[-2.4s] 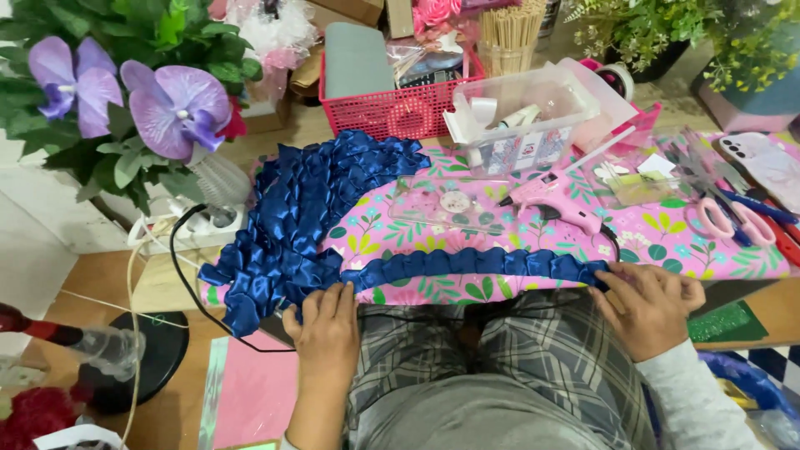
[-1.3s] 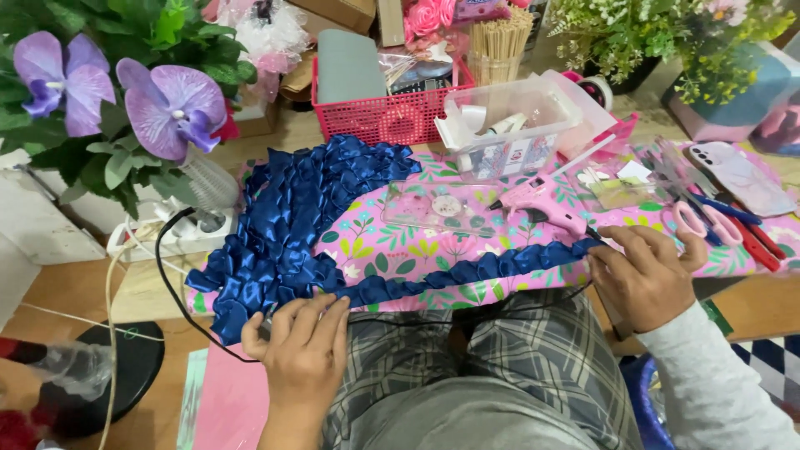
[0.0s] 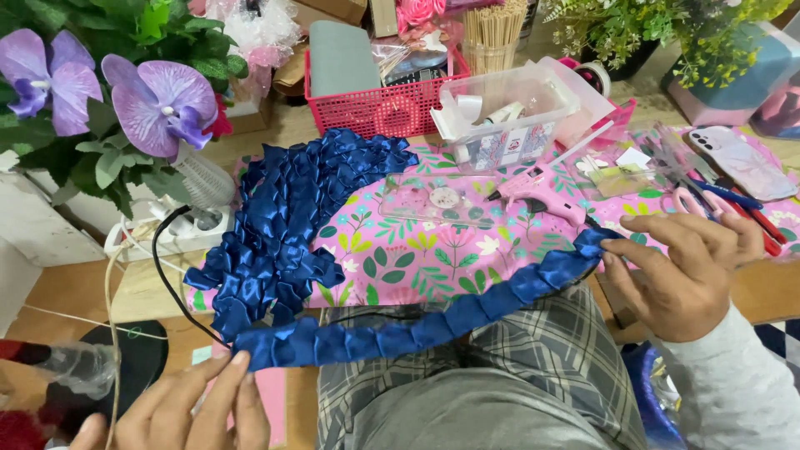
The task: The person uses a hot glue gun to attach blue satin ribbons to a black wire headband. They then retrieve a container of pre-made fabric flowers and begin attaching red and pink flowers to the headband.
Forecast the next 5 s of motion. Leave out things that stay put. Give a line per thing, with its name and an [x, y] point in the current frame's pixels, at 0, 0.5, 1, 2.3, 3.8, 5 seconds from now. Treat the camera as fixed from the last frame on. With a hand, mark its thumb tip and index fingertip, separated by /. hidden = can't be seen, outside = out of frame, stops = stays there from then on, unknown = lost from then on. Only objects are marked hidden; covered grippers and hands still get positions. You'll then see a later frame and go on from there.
blue satin petal strip: [431, 329] [400, 369] [311, 268] [270, 201] hidden hidden
pink hot glue gun: [538, 189] [538, 189] [538, 189] [538, 189] [531, 204] [534, 207]
left hand: [229, 358]/[246, 359] [157, 425]/[158, 424] [58, 408]/[40, 400] [191, 328]/[198, 324] [452, 265]/[454, 260] [423, 237]/[429, 229]
right hand: [608, 250]/[615, 251] [605, 252]/[606, 245] [472, 140]/[476, 133] [539, 186]/[527, 160] [571, 225]/[574, 209] [560, 225]/[570, 200]

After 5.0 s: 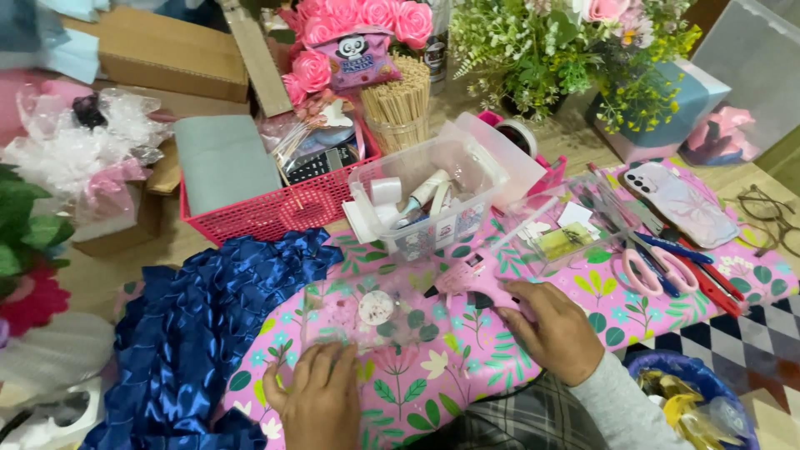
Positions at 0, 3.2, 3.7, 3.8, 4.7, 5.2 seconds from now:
pink hot glue gun: [472, 278] [328, 320] stops
tall clear container with stickers: [744, 87] [744, 87] outside outside [372, 308] [260, 353]
bunch of pink, blue, green and red petals: [721, 135] [721, 135] [746, 108] [796, 66] [344, 241] [242, 273]
right hand: [500, 315]/[505, 285] [740, 74]/[783, 19] [790, 82]/outside outside [464, 363]/[466, 367] [401, 341]/[392, 359]

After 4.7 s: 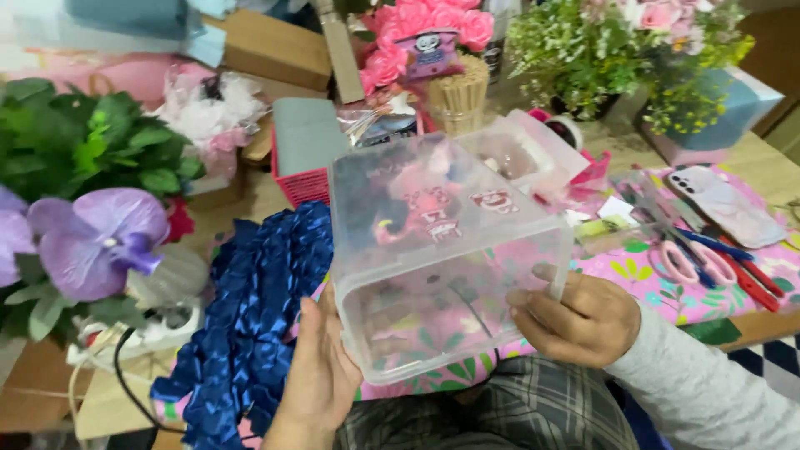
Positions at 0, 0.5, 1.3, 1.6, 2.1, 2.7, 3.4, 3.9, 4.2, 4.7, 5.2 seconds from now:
pink hot glue gun: [394, 272] [394, 272] [394, 272] [394, 272] [413, 282] [415, 315] [508, 284] stops
tall clear container with stickers: [444, 250] [352, 274] [289, 258] [290, 264] [291, 270] [297, 271] [296, 269] [297, 231] [301, 220] [265, 205] [253, 209]
flat clear lid with round sticker: hidden hidden [449, 282] [456, 292] hidden hidden [483, 312] stops
bunch of pink, blue, green and red petals: [419, 200] [338, 216] [261, 203] [264, 207] [270, 216] [274, 209] [283, 216] [279, 230] [366, 276] [368, 285] [368, 285]
left hand: [305, 300]/[358, 258] [247, 301]/[306, 279] [198, 295]/[257, 277] [197, 304]/[254, 279] [201, 310]/[258, 284] [207, 306]/[274, 274] [215, 315]/[265, 280] [319, 299]/[219, 273] [335, 293]/[226, 269] [313, 284]/[193, 283] [301, 297]/[174, 293]
right hand: [517, 310]/[519, 312] [461, 288]/[454, 298] [480, 298]/[491, 295] [490, 295]/[490, 282] [447, 293]/[434, 273] [466, 321]/[460, 310] [540, 323]/[541, 310] [512, 341]/[524, 303] [512, 341]/[523, 302] outside outside/[451, 446]

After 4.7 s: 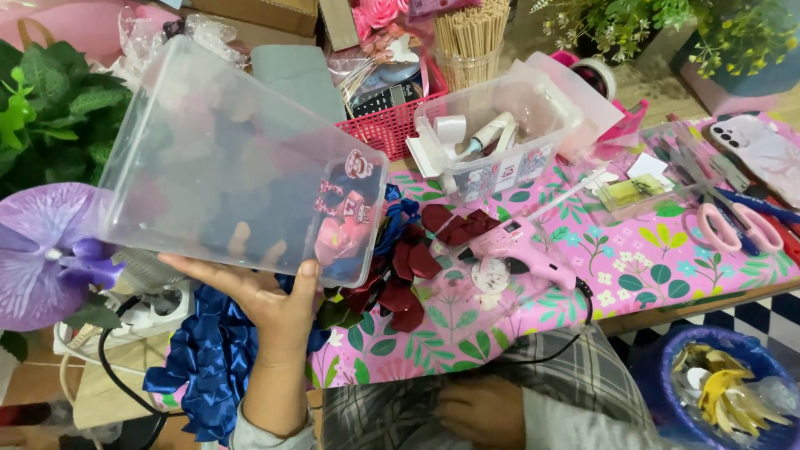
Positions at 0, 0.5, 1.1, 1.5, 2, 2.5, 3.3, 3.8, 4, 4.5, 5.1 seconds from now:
tall clear container with stickers: [244, 169] [230, 173] [251, 168] [256, 173] [420, 195] [620, 199] outside outside outside outside outside
left hand: [304, 257]/[170, 260] [291, 272]/[147, 273] [274, 280]/[184, 240] [221, 277]/[238, 214] [308, 278]/[369, 202] [438, 261]/[511, 209] [406, 301]/[401, 266] [393, 282]/[391, 250] [386, 283]/[382, 250] [355, 306]/[346, 265] [389, 346]/[391, 327]
right hand: [443, 422]/[438, 413] [468, 429]/[456, 403] [476, 448]/outside [447, 290]/[424, 287] [533, 301]/[627, 223] [708, 249]/[737, 266] outside outside outside outside [532, 327]/[529, 321]

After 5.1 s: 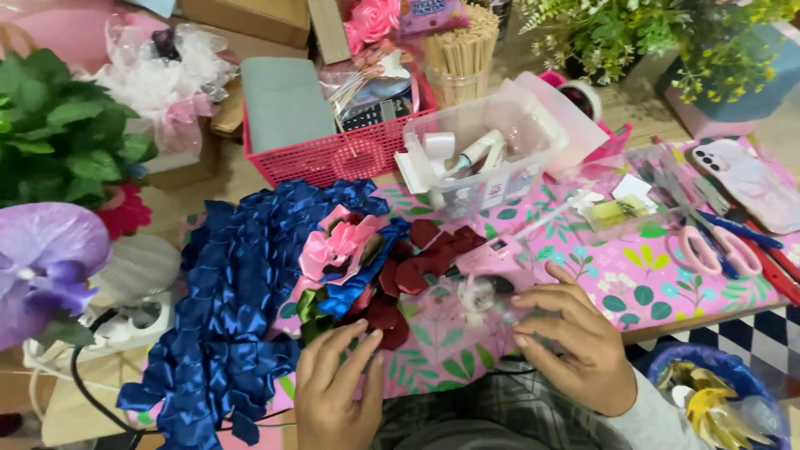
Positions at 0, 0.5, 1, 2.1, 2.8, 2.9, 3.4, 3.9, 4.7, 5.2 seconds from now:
pink hot glue gun: [500, 260] [495, 264] [496, 264] [568, 241] [569, 241] [568, 241] [570, 241] [558, 367] [496, 424] [484, 430]
flat clear lid with round sticker: [476, 295] [476, 295] [476, 295] [523, 270] stops
dark red satin petal: hidden hidden hidden hidden hidden hidden [449, 288] [441, 358] [424, 386] [420, 387]
left hand: [376, 352]/[380, 333] [374, 334]/[383, 319] [375, 335]/[382, 323] [442, 318]/[443, 296] [440, 249]/[445, 244] [440, 246]/[447, 241] [434, 290]/[438, 301] [427, 352]/[431, 357] [420, 376]/[423, 364] [414, 377]/[418, 364]
right hand: [519, 335]/[516, 329] [509, 291]/[521, 252] [510, 291]/[521, 258] [566, 278]/[600, 270] [575, 287]/[602, 264] [575, 285]/[600, 262] [582, 285]/[609, 253] [540, 398]/[530, 376] [482, 427]/[477, 398] [471, 427]/[477, 418]

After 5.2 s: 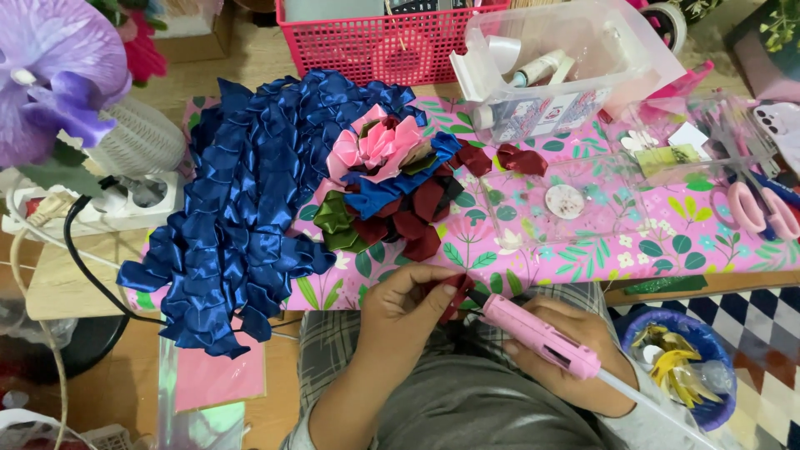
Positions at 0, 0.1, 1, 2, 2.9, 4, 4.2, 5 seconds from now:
pink hot glue gun: [538, 335] [543, 332] [587, 174] [607, 190] [607, 190] [607, 190] [607, 190] [599, 185]
dark red satin petal: [455, 296] [454, 297] [384, 297] [456, 322] [470, 349] [471, 328] [461, 324] [449, 318]
dark red satin petal: hidden hidden hidden [489, 313] [484, 314] [480, 303] [475, 308] [463, 306]
left hand: [451, 286]/[455, 274] [450, 287]/[455, 276] [372, 289]/[371, 265] [448, 315]/[457, 301] [476, 329]/[460, 281] [469, 317]/[453, 276] [488, 327]/[473, 285] [462, 311]/[457, 315]
right hand: [504, 340]/[511, 332] [508, 339]/[510, 322] [575, 186]/[611, 181] [492, 303]/[463, 279] [482, 313]/[465, 276] [481, 322]/[502, 332] [480, 327]/[500, 336] [594, 213]/[618, 213]

